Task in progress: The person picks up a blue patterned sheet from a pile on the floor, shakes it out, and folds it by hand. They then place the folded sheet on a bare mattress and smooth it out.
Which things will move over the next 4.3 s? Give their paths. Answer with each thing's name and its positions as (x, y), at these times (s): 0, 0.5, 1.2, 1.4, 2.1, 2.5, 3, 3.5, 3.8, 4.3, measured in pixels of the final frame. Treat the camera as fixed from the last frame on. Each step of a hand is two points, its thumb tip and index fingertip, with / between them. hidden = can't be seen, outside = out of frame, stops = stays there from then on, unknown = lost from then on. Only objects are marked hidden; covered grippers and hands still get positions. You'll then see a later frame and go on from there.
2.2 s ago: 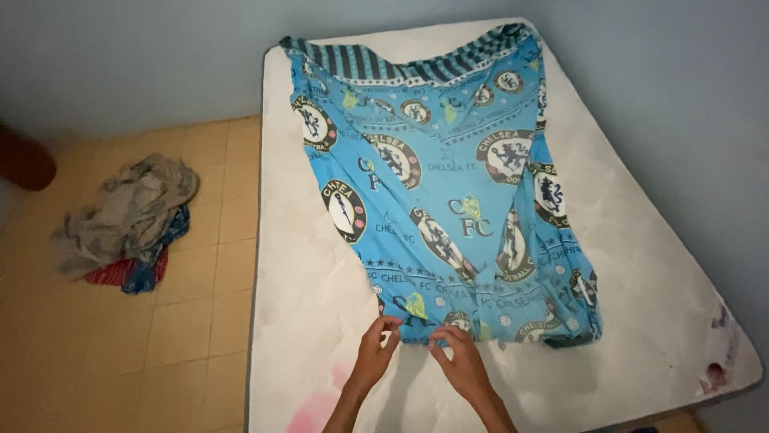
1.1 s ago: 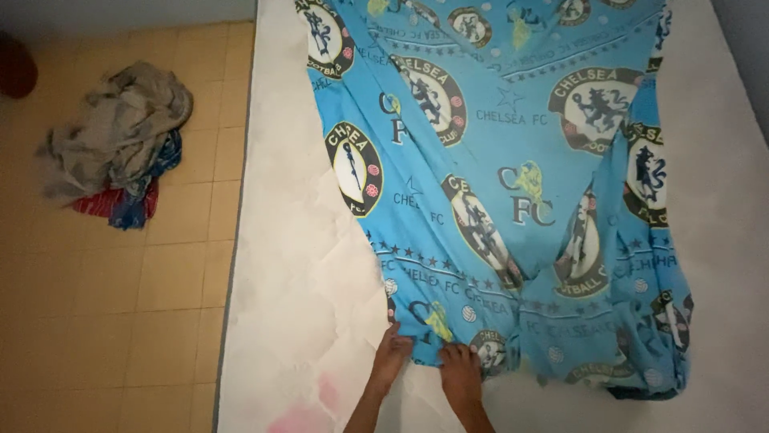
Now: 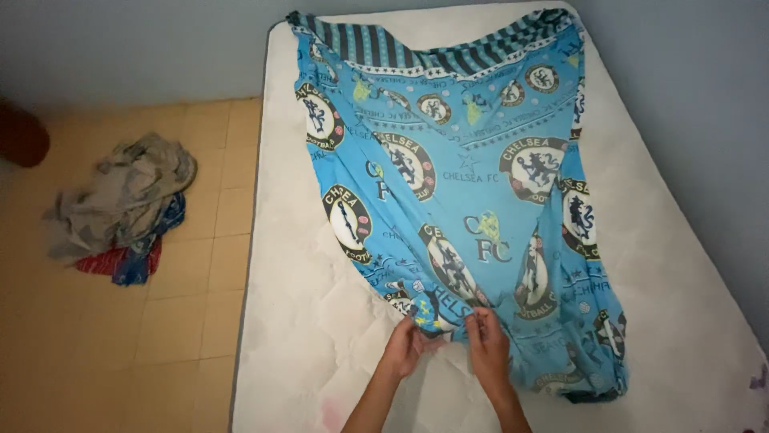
blue Chelsea patterned sheet: (463, 202) (464, 204) (463, 205) (464, 206) (462, 210) (457, 225) (454, 244) (461, 260) (461, 270) (438, 284)
left hand: (420, 315)/(431, 321) (423, 323)/(422, 317) (415, 310)/(409, 327) (414, 310)/(405, 328) (392, 326)/(396, 331) (369, 374)/(366, 378) outside outside outside outside
right hand: (471, 319)/(470, 313) (465, 314)/(464, 307) (417, 338)/(422, 324) (415, 333)/(429, 315) (438, 345)/(438, 336) (411, 392)/(406, 380) outside outside outside outside

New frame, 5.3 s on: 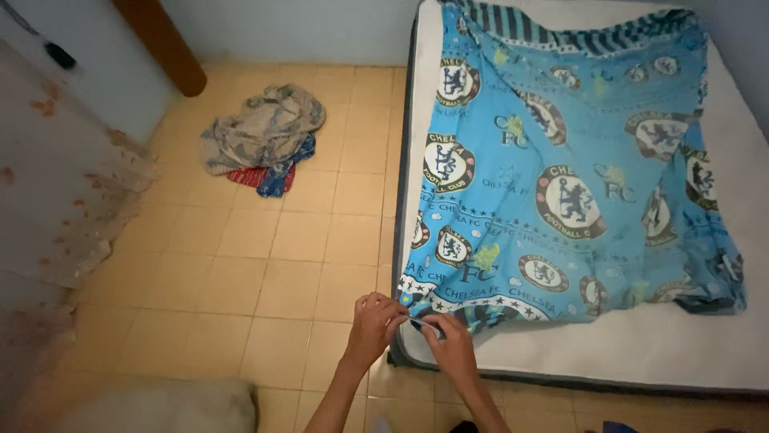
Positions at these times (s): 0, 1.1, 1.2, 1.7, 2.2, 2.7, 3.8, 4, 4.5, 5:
left hand: (405, 316)/(407, 316) (411, 326)/(414, 321) (415, 324)/(418, 316) (443, 285)/(448, 273) (502, 303)/(509, 292) (627, 387)/(632, 374) outside outside outside outside
right hand: (426, 328)/(425, 321) (435, 329)/(432, 320) (440, 326)/(438, 316) (478, 287)/(476, 271) (538, 310)/(537, 294) (661, 396)/(662, 379) outside outside outside outside

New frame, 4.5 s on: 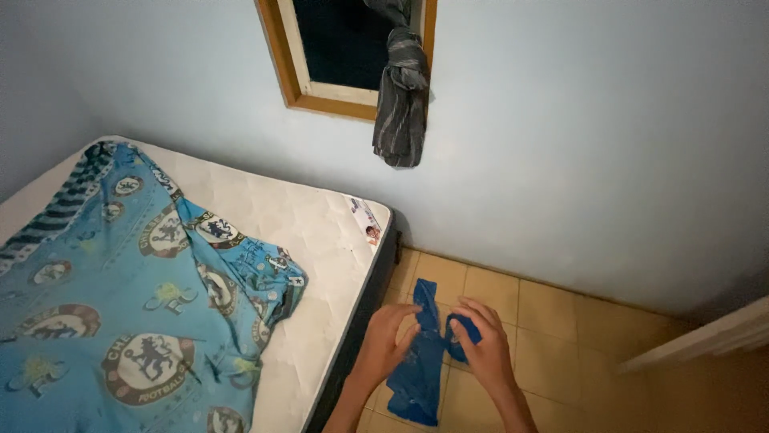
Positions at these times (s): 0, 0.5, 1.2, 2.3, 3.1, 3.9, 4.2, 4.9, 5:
blue Chelsea patterned sheet: (132, 331) (132, 331) (132, 331) (132, 331) (132, 331) (139, 351) (140, 344) (129, 316) (127, 313)
left hand: (418, 326)/(421, 308) (410, 267)/(415, 254) (410, 215)/(410, 206) (271, 218)/(272, 216) (277, 246)/(275, 245) (322, 314)/(311, 314) (310, 295)/(301, 296) (292, 255)/(278, 267) (290, 255)/(294, 268)
right hand: (453, 321)/(450, 310) (445, 266)/(440, 258) (437, 209)/(432, 206) (314, 206)/(308, 206) (288, 225)/(283, 230) (319, 289)/(305, 287) (318, 285)/(299, 283) (285, 238)/(282, 240) (277, 230)/(275, 234)

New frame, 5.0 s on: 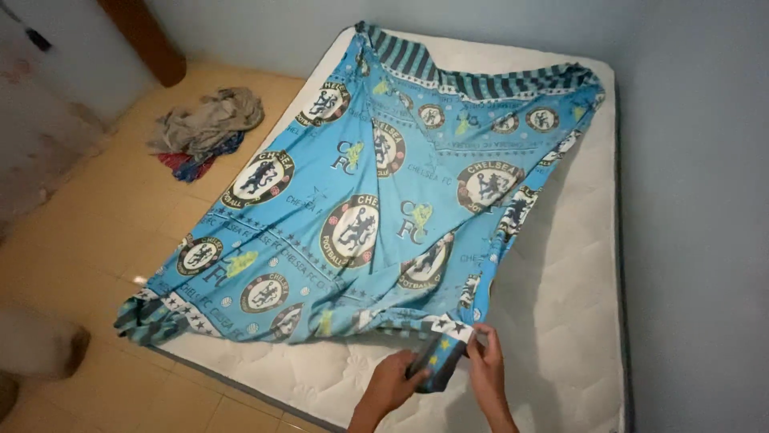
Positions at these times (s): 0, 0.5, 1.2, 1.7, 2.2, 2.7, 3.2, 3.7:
blue Chelsea patterned sheet: (375, 197) (374, 199) (370, 205) (372, 208) (387, 215) (416, 236) (428, 245) (433, 249)
left hand: (430, 367)/(420, 370) (400, 315)/(391, 306) (427, 365)/(418, 314) (475, 381)/(475, 381) outside outside outside outside
right hand: (474, 333)/(470, 330) (444, 336)/(451, 327) (439, 340)/(438, 318) (484, 384)/(499, 361) outside outside outside outside

